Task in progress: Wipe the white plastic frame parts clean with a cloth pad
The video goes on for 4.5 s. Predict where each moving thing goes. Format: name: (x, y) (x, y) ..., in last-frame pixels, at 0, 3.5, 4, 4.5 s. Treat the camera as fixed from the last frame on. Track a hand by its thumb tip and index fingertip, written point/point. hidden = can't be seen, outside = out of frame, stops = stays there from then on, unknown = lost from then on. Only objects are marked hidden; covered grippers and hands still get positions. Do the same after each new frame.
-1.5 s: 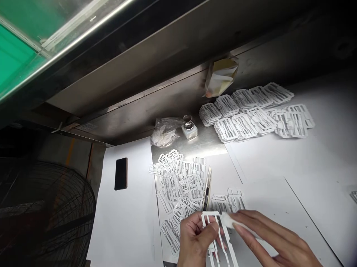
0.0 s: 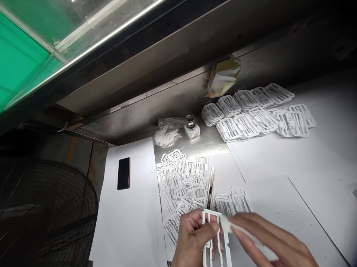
bunch of white plastic frames: (216, 240) (202, 225) (199, 235) (213, 249)
left hand: (221, 218)/(219, 225) (178, 192)/(211, 203) (188, 196)/(219, 204) (192, 206)/(221, 214)

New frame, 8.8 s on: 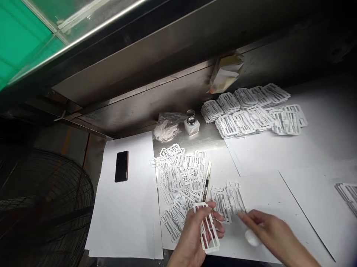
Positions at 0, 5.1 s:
white cloth pad: (253, 237) (253, 214)
left hand: (207, 206)/(214, 204) (211, 204)/(207, 205)
right hand: (237, 211)/(251, 228) (239, 214)/(236, 202)

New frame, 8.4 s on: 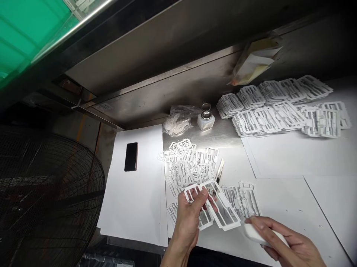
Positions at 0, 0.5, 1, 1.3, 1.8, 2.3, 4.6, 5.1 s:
white cloth pad: (261, 234) hidden hidden hidden hidden (288, 239) hidden hidden
bunch of white plastic frames: (211, 205) (213, 210) (212, 216) (213, 210) (219, 207) (217, 219) (212, 229) (214, 217)
white plastic frame: hidden hidden (251, 201) (251, 201) (251, 199) (247, 226) stops
left hand: (206, 186)/(204, 190) (211, 190)/(213, 200) (217, 202)/(214, 195) (225, 208)/(221, 202) (230, 204)/(227, 203) (232, 219)/(219, 207) (226, 214)/(223, 210) (237, 213)/(228, 211)

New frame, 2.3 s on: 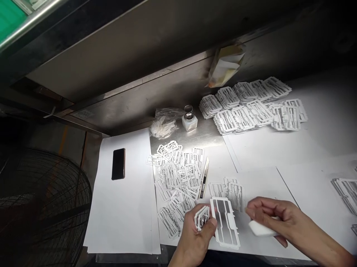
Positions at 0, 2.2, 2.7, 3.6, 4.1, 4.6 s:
white cloth pad: (262, 227) hidden hidden (232, 203) (200, 207) (235, 211)
bunch of white plastic frames: (202, 218) (195, 229) (196, 217) (205, 236) (207, 245) (209, 242)
white plastic frame: (225, 222) (220, 225) (218, 224) (205, 237) (208, 248) (210, 244)
left hand: (214, 216)/(204, 205) (206, 213)/(206, 208) (215, 211)/(210, 208) (192, 210)/(220, 217) (195, 213)/(226, 237) (198, 213)/(233, 233)

